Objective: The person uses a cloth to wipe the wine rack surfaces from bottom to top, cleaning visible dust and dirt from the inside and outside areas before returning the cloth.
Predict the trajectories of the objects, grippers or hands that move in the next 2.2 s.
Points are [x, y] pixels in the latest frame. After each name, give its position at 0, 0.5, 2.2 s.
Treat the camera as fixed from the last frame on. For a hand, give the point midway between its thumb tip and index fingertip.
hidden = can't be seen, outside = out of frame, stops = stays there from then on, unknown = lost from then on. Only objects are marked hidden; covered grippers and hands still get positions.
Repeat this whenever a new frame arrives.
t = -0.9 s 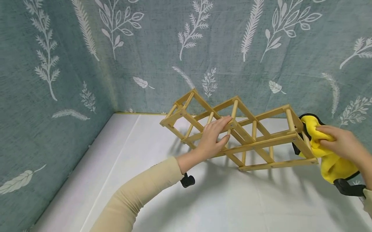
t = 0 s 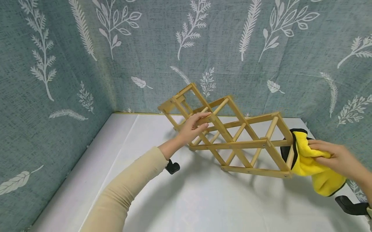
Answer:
wooden folding wine rack: [228, 133] [217, 134] [201, 134]
yellow cloth with black trim: [312, 161] [293, 172] [231, 195]
left hand: [204, 119] [193, 115] [180, 114]
right hand: [301, 151] [288, 167] [241, 194]

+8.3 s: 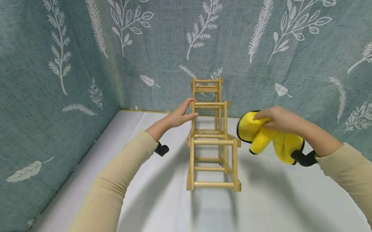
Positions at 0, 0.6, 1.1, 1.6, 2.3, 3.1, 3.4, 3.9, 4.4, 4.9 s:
yellow cloth with black trim: hidden [243, 137] [244, 136] [231, 116] [249, 136] [269, 159] [280, 159] [279, 163] [279, 165] [279, 166]

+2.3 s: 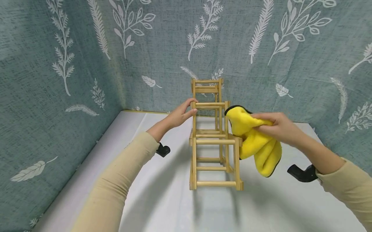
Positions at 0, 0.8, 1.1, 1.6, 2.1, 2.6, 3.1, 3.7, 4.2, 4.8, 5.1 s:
wooden folding wine rack: [212, 134] [212, 134] [212, 134] [212, 134] [211, 134] [205, 134] [200, 130] [204, 127] [205, 126] stops
yellow cloth with black trim: [250, 136] [270, 158] [281, 159] [280, 162] [280, 165] [280, 166] [279, 166] [279, 166] [282, 165] stops

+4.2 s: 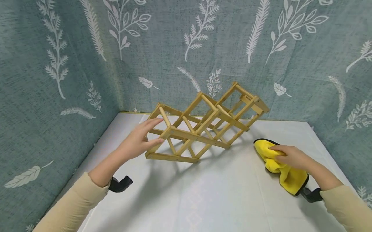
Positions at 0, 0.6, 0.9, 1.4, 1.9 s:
left hand: [159, 127] [148, 148] [144, 150] [141, 133] [139, 126]
right hand: [266, 152] [261, 110] [260, 111] [266, 119] [265, 124]

